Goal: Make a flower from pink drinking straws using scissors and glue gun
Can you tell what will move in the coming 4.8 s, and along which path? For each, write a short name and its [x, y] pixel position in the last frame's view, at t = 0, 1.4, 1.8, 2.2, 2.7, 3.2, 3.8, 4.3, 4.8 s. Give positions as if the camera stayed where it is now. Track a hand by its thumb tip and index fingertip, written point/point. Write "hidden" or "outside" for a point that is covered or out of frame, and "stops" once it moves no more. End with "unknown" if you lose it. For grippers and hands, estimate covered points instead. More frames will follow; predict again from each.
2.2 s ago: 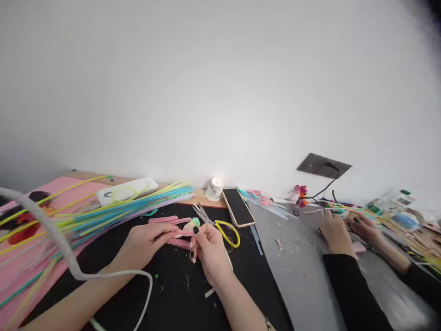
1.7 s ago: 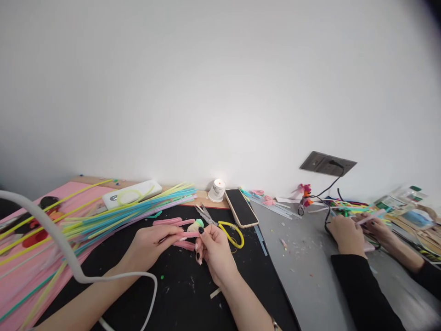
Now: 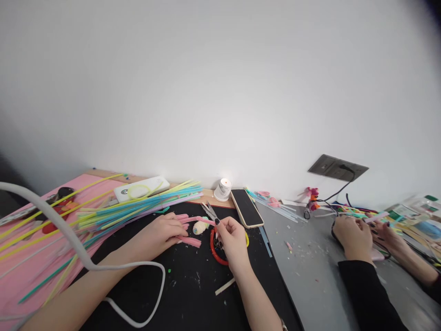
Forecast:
scissors with red and yellow handles: [216, 223] [216, 223] [216, 223] [216, 223] [216, 223] [216, 223] [222, 226] [224, 221] [203, 231]
short pink straw piece: [198, 219] [200, 224] [201, 228] [200, 232] [201, 231] [193, 225] [186, 220] [186, 215] [177, 205]
left hand: [187, 237]/[193, 240] [189, 229]/[194, 227] [191, 231]/[194, 232] [191, 235]/[194, 235] [188, 220]/[193, 219] [189, 227]/[194, 236] [187, 215]/[193, 219] [186, 213]/[186, 223] [175, 205]/[181, 210]
right hand: [217, 222]/[220, 231] [219, 218]/[217, 221] [213, 222]/[213, 223] [210, 225]/[213, 232] [215, 223]/[215, 226] [225, 223]/[224, 220] [226, 242]/[229, 227] [222, 227]/[227, 224] [204, 246]/[210, 238]

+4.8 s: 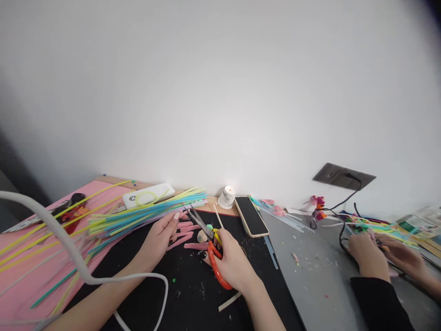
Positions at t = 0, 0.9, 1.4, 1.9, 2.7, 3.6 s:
scissors with red and yellow handles: [210, 240] [210, 245] [214, 244] [229, 232] stops
short pink straw piece: [183, 212] [193, 225] [193, 230] [192, 225] [199, 238] [198, 248]
left hand: [181, 213]/[186, 218] [194, 225]/[197, 237] [195, 227]/[193, 242] [191, 225]/[200, 219] [198, 243]/[202, 239] [195, 245]/[200, 254]
right hand: [210, 256]/[216, 247] [209, 256]/[218, 257] [217, 254]/[223, 259] [233, 238]/[234, 241] [210, 243]/[209, 247] [209, 247]/[204, 249]

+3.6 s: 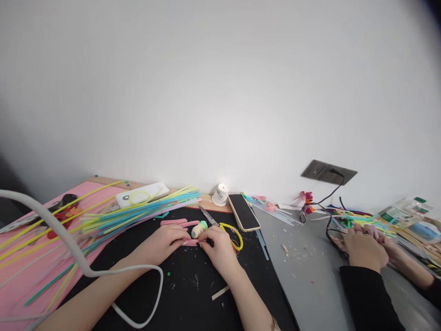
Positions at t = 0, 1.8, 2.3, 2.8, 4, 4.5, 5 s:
long pink straw: hidden hidden hidden [139, 167] [212, 232] [215, 237] [211, 233]
left hand: [188, 239]/[194, 247] [102, 215]/[86, 220] unknown
right hand: [202, 241]/[197, 243] [173, 241]/[162, 226] unknown

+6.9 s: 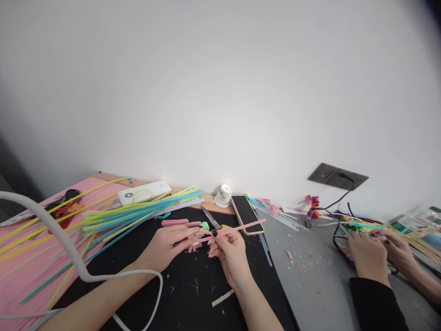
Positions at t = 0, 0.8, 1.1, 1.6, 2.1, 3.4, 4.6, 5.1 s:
long pink straw: [227, 231] [236, 230] [234, 230] [237, 234] [234, 239] [228, 234] [229, 233] [232, 233]
left hand: [195, 238]/[205, 232] [182, 225]/[184, 223] [187, 227]/[189, 228] [187, 216]/[184, 207] [201, 235]/[197, 232] [195, 237]/[201, 235] [192, 235]/[195, 241] [190, 234]/[193, 241]
right hand: [216, 230]/[215, 235] [225, 226]/[228, 232] [222, 227]/[224, 233] [222, 228]/[225, 233] [215, 232]/[217, 237] [217, 230]/[215, 236] [214, 231]/[217, 241] [216, 231]/[218, 241]

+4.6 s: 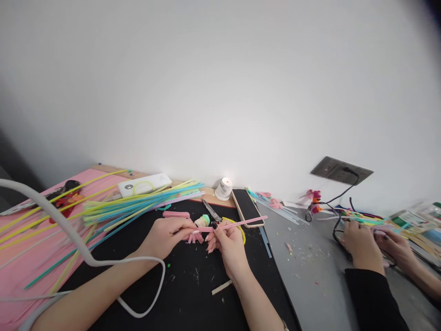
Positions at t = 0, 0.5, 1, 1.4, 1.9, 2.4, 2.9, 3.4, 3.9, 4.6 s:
long pink straw: [229, 225] [232, 225] [239, 224] [233, 224] [233, 225] [235, 224] [235, 224] [235, 223] [233, 228] [220, 217]
left hand: [192, 226]/[195, 233] [190, 226]/[193, 232] [188, 223]/[193, 228] [189, 226]/[196, 229] [192, 230]/[193, 233] [195, 229]/[198, 230] [191, 226]/[196, 230] [194, 229]/[200, 229] [196, 234]/[206, 237] [181, 234]/[200, 222]
right hand: [214, 223]/[217, 233] [216, 222]/[218, 232] [226, 218]/[228, 228] [219, 221]/[224, 231] [219, 221]/[223, 228] [220, 220]/[222, 225] [216, 223]/[215, 222] [219, 222]/[219, 229] [207, 229]/[206, 235] [225, 224]/[225, 219]

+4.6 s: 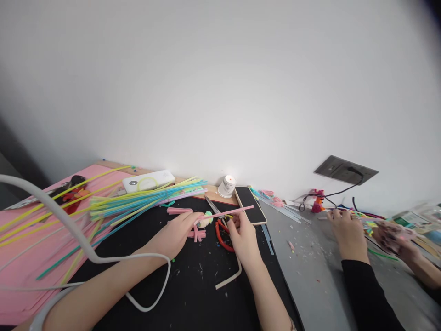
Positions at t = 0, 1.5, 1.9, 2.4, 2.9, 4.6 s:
scissors with red and yellow handles: [223, 222] [230, 218] [219, 232] [215, 234] [223, 243] [250, 241]
long pink straw: [224, 214] [189, 178] [199, 181] [213, 193] [209, 209] [218, 228]
left hand: [185, 230]/[204, 219] [179, 199]/[181, 207] [184, 203]/[185, 214] [192, 212]/[192, 224] [202, 220]/[193, 233] [200, 239]/[202, 232]
right hand: [229, 221]/[228, 216] [225, 226]/[232, 224] [217, 239]/[229, 240] [218, 244]/[228, 243] [223, 253]/[236, 255] [250, 246]/[257, 256]

